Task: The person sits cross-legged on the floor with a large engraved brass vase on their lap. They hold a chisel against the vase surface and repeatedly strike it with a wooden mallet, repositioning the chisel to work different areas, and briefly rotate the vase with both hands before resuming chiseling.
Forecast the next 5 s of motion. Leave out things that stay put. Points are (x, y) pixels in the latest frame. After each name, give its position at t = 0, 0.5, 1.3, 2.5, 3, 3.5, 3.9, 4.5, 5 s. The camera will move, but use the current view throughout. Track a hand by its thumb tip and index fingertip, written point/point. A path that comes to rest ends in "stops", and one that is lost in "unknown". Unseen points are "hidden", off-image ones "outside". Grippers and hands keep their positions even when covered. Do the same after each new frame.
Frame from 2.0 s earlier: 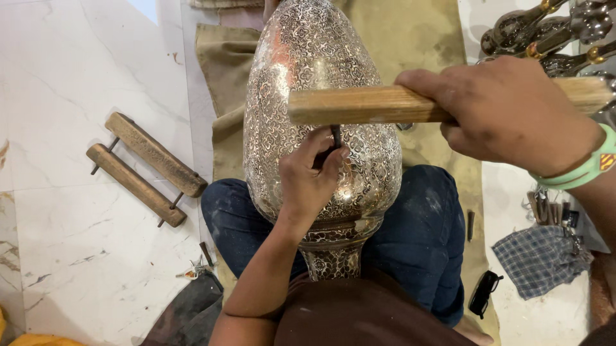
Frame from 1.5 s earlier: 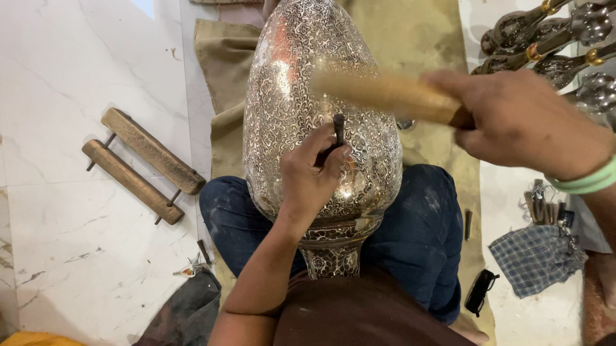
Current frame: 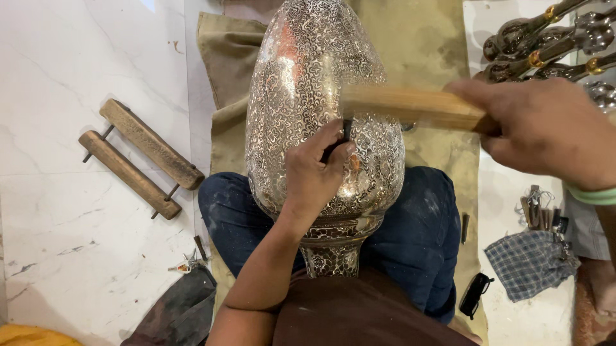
dark metal chisel: (346, 133) (332, 130) (330, 126) (361, 136) (353, 127) (354, 134) (355, 134) (358, 132) (363, 133)
wooden mallet: (448, 110) (449, 95) (440, 94) (435, 150) (418, 188) (454, 157) (445, 163) (458, 160) (453, 165)
left hand: (354, 142)/(345, 118) (345, 139)/(331, 121) (343, 141)/(329, 130) (344, 155)/(360, 130) (342, 150)/(354, 125) (340, 157)/(352, 130) (343, 156)/(351, 132) (347, 151)/(355, 128) (349, 154)/(359, 128)
right hand: (476, 127)/(454, 78) (478, 111)/(455, 62) (482, 104)/(446, 54) (411, 191)/(436, 155) (399, 223)/(420, 190) (419, 189)/(445, 156) (429, 189)/(440, 167) (430, 192)/(450, 157) (430, 204)/(444, 177)

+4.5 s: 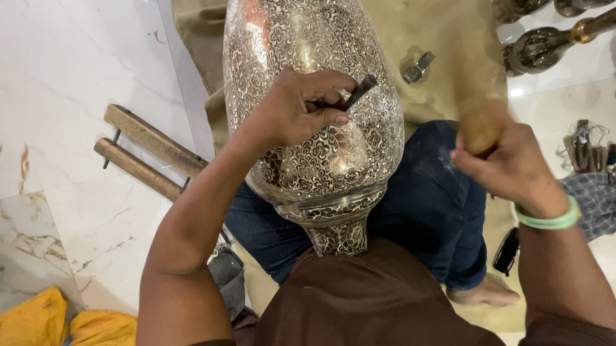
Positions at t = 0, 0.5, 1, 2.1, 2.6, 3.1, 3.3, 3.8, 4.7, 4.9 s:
dark metal chisel: (358, 93) (363, 93) (365, 94) (373, 110) (375, 126) (375, 112) (376, 112) (377, 111) (380, 113) (381, 114)
wooden mallet: (479, 106) (478, 111) (451, 126) (506, 171) (421, 171) (472, 160) (443, 161) (467, 158) (440, 164) (442, 165)
left hand: (349, 117)/(355, 90) (351, 120)/(359, 89) (351, 118)/(362, 88) (358, 124)/(379, 103) (351, 136)/(376, 120) (357, 132)/(379, 103) stops
right hand: (449, 147)/(470, 103) (454, 158)/(468, 127) (449, 166)/(459, 120) (428, 194)/(454, 174) (405, 206)/(424, 188) (424, 190)/(451, 162) (427, 184)/(442, 167) (427, 191)/(457, 157) (422, 203)/(447, 174) (420, 204)/(447, 171)

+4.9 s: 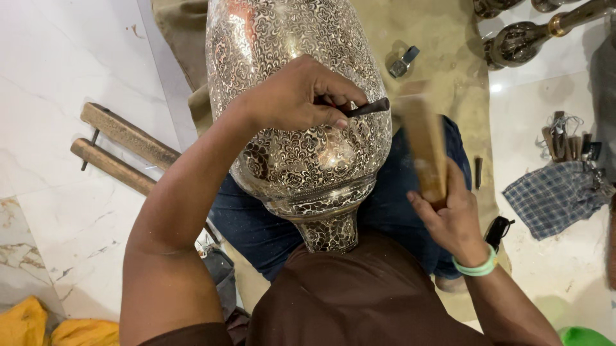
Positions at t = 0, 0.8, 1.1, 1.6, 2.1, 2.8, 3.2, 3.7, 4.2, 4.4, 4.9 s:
dark metal chisel: (368, 109) (368, 111) (335, 62) (308, 103) (310, 100) (309, 98) (313, 105) (312, 100) (316, 99) stops
wooden mallet: (428, 159) (459, 169) (438, 163) (440, 111) (408, 34) (397, 59) (412, 67) (401, 45) (418, 56) (417, 47) (427, 55)
left hand: (348, 125)/(369, 100) (344, 125)/(363, 105) (330, 92)/(331, 65) (324, 114)/(301, 96) (325, 112)/(300, 92) (325, 111)/(303, 91) (329, 112)/(306, 90) (327, 112)/(308, 90) (331, 112)/(312, 91) stops
right hand: (408, 198)/(433, 165) (412, 197)/(433, 172) (415, 201)/(436, 167) (419, 134)/(440, 109) (443, 75)/(433, 8) (468, 80)/(429, 18) (472, 79)/(436, 17) (465, 76)/(425, 20) (484, 75)/(441, 19) (484, 69)/(433, 11) (487, 74)/(442, 16)

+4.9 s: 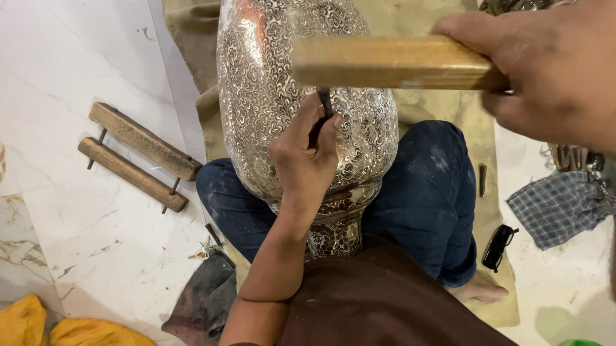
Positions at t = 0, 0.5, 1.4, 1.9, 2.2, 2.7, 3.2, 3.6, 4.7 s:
dark metal chisel: (326, 103) (326, 101) (328, 110) (326, 111) (329, 113) (331, 110) (334, 111) (336, 111) (331, 107)
wooden mallet: (433, 63) (441, 58) (418, 44) (412, 57) (432, 82) (429, 60) (433, 76) (439, 77) (448, 60)
left hand: (337, 116)/(320, 92) (337, 118)/(322, 95) (342, 124)/(327, 106) (341, 123)/(323, 106) (344, 123)/(325, 102) (343, 124)/(328, 107) (346, 125)/(330, 104) (346, 126)/(333, 104) (341, 119)/(329, 101)
right hand: (493, 83)/(449, 25) (502, 77)/(461, 32) (462, 79)/(433, 18) (473, 98)/(439, 39) (482, 112)/(439, 52) (477, 107)/(449, 43) (487, 99)/(453, 48) (486, 102)/(454, 54) (493, 95)/(465, 25)

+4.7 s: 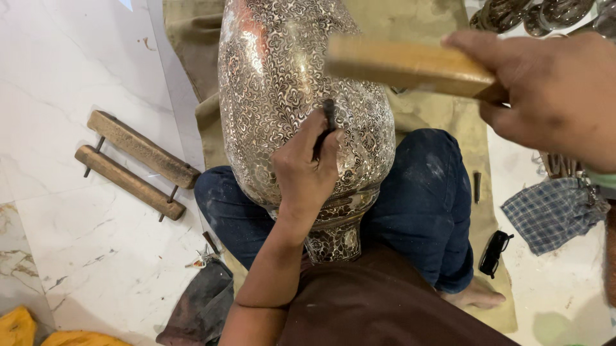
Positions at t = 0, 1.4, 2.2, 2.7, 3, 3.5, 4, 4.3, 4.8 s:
dark metal chisel: (330, 115) (337, 123) (341, 130) (344, 125) (347, 124) (353, 122) (353, 117) (296, 128) (209, 143)
wooden mallet: (443, 71) (498, 70) (442, 112) (453, 80) (441, 107) (449, 105) (447, 93) (484, 95) (461, 232)
left hand: (340, 128)/(328, 110) (342, 141)/(332, 121) (349, 140)/(341, 119) (350, 143)/(343, 123) (352, 142)/(343, 119) (357, 139)/(349, 114) (358, 130)/(348, 108) (313, 134)/(308, 128) (210, 127)/(215, 118)
right hand: (486, 105)/(458, 38) (444, 124)/(444, 88) (477, 138)/(453, 85) (463, 139)/(447, 81) (472, 139)/(451, 88) (486, 124)/(458, 78) (480, 120)/(456, 66) (473, 134)/(488, 77) (454, 214)/(463, 216)

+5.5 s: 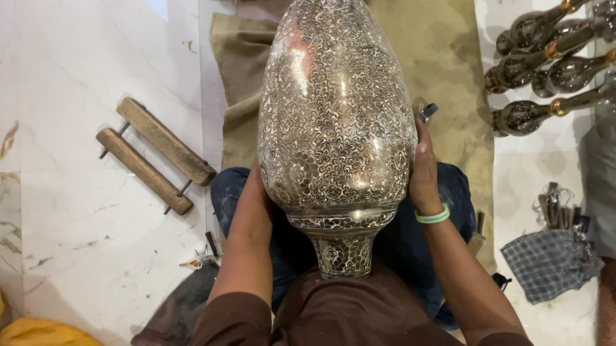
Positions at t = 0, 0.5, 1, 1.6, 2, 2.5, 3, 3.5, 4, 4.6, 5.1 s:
large engraved brass vase: (338, 130) (346, 135) (339, 137) (336, 141) (335, 146) stops
dark metal chisel: hidden hidden (261, 98) (242, 122) (228, 139) (350, 171) (357, 174) (359, 177) (360, 178) (365, 182) (370, 182)
wooden mallet: (474, 246) (474, 246) (474, 246) (474, 246) (474, 246) (536, 278) (449, 195) (486, 191) (489, 194) (493, 198) (471, 207)
left hand: (297, 78)/(322, 75) (266, 72)/(303, 66) (257, 71)/(290, 74) (253, 72)/(291, 70) (236, 135)/(242, 127) (345, 190)/(348, 163) (352, 191)/(355, 170) (354, 194)/(358, 171) (354, 195)/(359, 173) (355, 195)/(362, 174) (361, 194)/(371, 176)
right hand: (421, 110)/(412, 84) (447, 123)/(414, 93) (437, 133)/(394, 118) (428, 118)/(402, 96) (467, 213)/(506, 204) (569, 291)/(535, 252) (423, 222)/(442, 199) (451, 214)/(463, 190) (452, 221)/(468, 188) (455, 222)/(462, 202) (455, 230)/(465, 192)

